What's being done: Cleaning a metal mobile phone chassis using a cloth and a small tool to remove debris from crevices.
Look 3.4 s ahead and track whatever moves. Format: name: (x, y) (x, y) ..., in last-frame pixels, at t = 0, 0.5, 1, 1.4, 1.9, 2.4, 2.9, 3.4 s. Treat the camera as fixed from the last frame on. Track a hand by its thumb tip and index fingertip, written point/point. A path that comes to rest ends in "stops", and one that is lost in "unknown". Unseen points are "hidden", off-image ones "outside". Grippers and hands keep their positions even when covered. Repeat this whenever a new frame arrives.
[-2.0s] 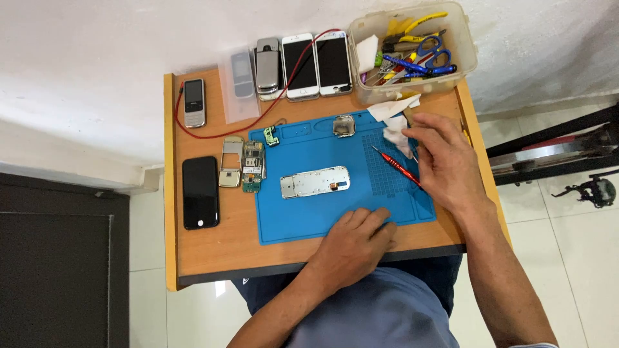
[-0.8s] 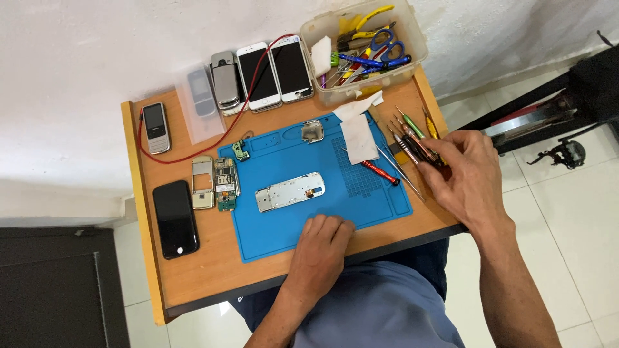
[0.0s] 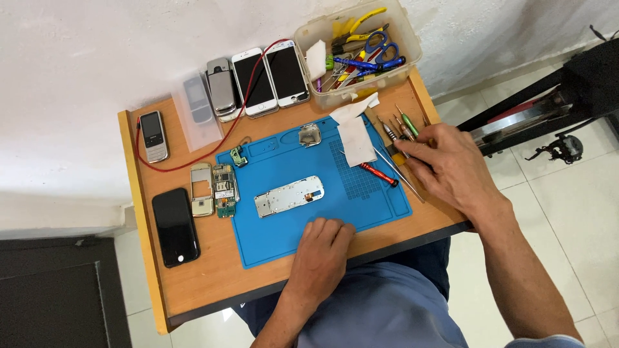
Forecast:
left hand: (338, 234)/(350, 234) (337, 234)/(349, 234) (337, 235)/(350, 231) (337, 234)/(350, 233) (338, 235)/(351, 232) (337, 235)/(348, 232) (323, 246)/(334, 247) (304, 254)/(295, 246)
right hand: (409, 160)/(395, 143) (428, 165)/(430, 133) (437, 165)/(437, 132) (428, 176)/(429, 139) (424, 169)/(424, 131) (429, 161)/(433, 128) (421, 164)/(430, 152) (432, 163)/(435, 142)

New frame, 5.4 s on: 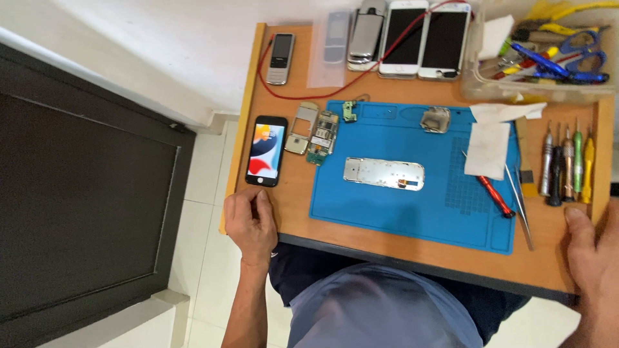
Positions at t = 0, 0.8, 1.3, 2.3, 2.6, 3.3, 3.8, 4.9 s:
green phone circuit board: (323, 137) (323, 137) (323, 137) (323, 137) (317, 134) (316, 123) (317, 115) (325, 110)
left hand: (259, 192)/(263, 193) (367, 182)/(359, 145) (367, 179)/(362, 151) (299, 131)/(299, 132) (301, 123)/(301, 123) (323, 145)/(314, 146) (315, 138)/(320, 139) (336, 135)/(331, 139)
right hand: (574, 210)/(593, 216) (542, 216)/(551, 198) (418, 182)/(418, 156) (410, 187)/(414, 163) (410, 191)/(415, 160) stops

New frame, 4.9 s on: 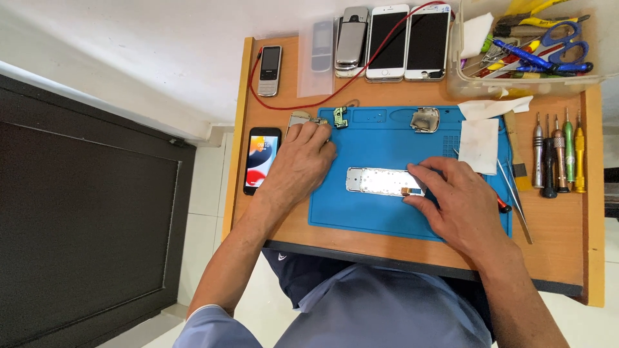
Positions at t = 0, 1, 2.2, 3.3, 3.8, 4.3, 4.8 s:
green phone circuit board: (318, 122) (318, 138) stops
left hand: (330, 146)/(326, 150) (359, 191)/(360, 159) (356, 192)/(355, 163) (357, 194)/(354, 166) (358, 193)/(352, 163) (357, 195)/(348, 167) (357, 193)/(349, 167)
right hand: (409, 198)/(411, 164) (413, 192)/(413, 165) (417, 183)/(413, 160) (416, 189)/(417, 161) stops

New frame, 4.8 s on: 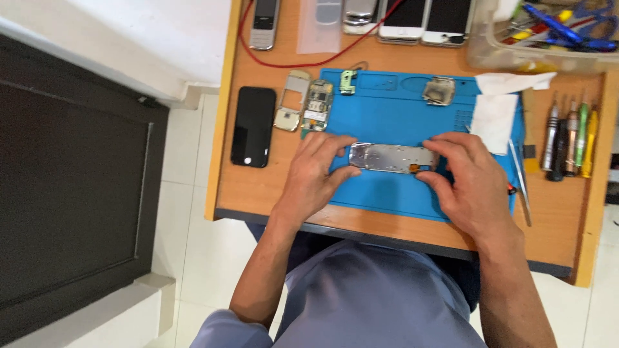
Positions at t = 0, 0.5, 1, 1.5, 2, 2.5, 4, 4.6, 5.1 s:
rectangular white cloth: (493, 123) (493, 123) (493, 123) (493, 123) (493, 123) (493, 123) (505, 87) stops
metal tweezers: (520, 181) (520, 181) (520, 181) (520, 181) (520, 181) (520, 181) (520, 181) (548, 179) (536, 172)
right hand: (421, 171)/(427, 143) (422, 168)/(425, 140) (423, 168)/(425, 140) (422, 167)/(423, 141) (424, 167)/(426, 138) (475, 170)/(475, 167) (529, 88)/(535, 85) (541, 182)/(547, 184) (539, 202)/(546, 203)

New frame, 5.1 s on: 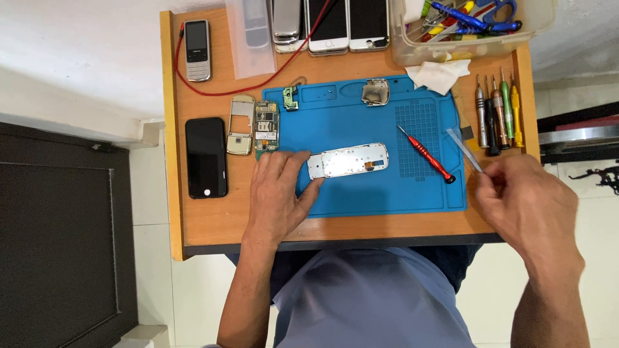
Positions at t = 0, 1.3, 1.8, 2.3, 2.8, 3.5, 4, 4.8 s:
silver metal phone chassis: (347, 160) (350, 160) (351, 161) (351, 162) (351, 162) (349, 160) (351, 160) (368, 161)
red precision screwdriver: (427, 156) (460, 127) (469, 127) stops
metal tweezers: (468, 155) (458, 164) (468, 162) (472, 167) (487, 159) (430, 180) (448, 190) (442, 178)
left hand: (321, 177)/(309, 153) (323, 178)/(310, 152) (324, 179)/(311, 153) (325, 179)/(312, 153) (325, 179)/(313, 153) (323, 178)/(310, 153) (326, 180)/(312, 157) (361, 186)/(345, 150)
right hand: (488, 177)/(494, 177) (461, 158)/(475, 164) (468, 154)/(488, 162) (457, 166)/(479, 159) (472, 162)/(485, 140) (432, 190)/(431, 170) (445, 191)/(438, 180) (424, 170)/(419, 161)

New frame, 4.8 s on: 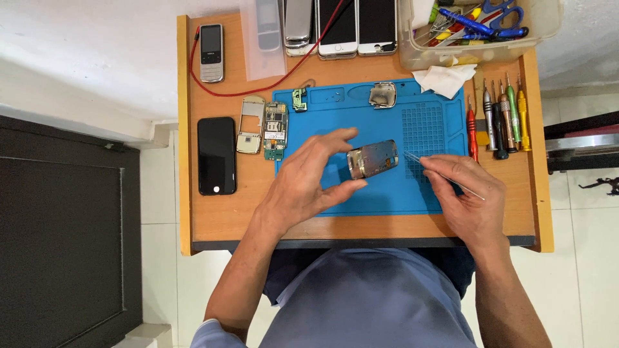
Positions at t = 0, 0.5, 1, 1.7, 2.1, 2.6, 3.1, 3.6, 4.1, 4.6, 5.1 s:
silver metal phone chassis: (372, 159) (399, 129) (404, 131) stops
metal tweezers: (445, 177) (452, 170) (454, 167) (452, 170) (452, 171) (449, 171) (447, 172) (447, 173) (450, 170) (453, 170) (455, 167)
left hand: (364, 183)/(350, 149) (382, 122)/(409, 89) (391, 130)/(422, 100) (395, 134)/(423, 104) stops
right hand: (428, 171)/(423, 161) (434, 162)/(427, 155) (435, 159)/(426, 154) (429, 161)/(423, 157) (427, 163)/(422, 161) (427, 164)/(421, 163) (425, 166)/(421, 164) (424, 165)/(419, 163) (426, 164)/(421, 161) (426, 164)/(422, 161) (433, 157)/(428, 153)

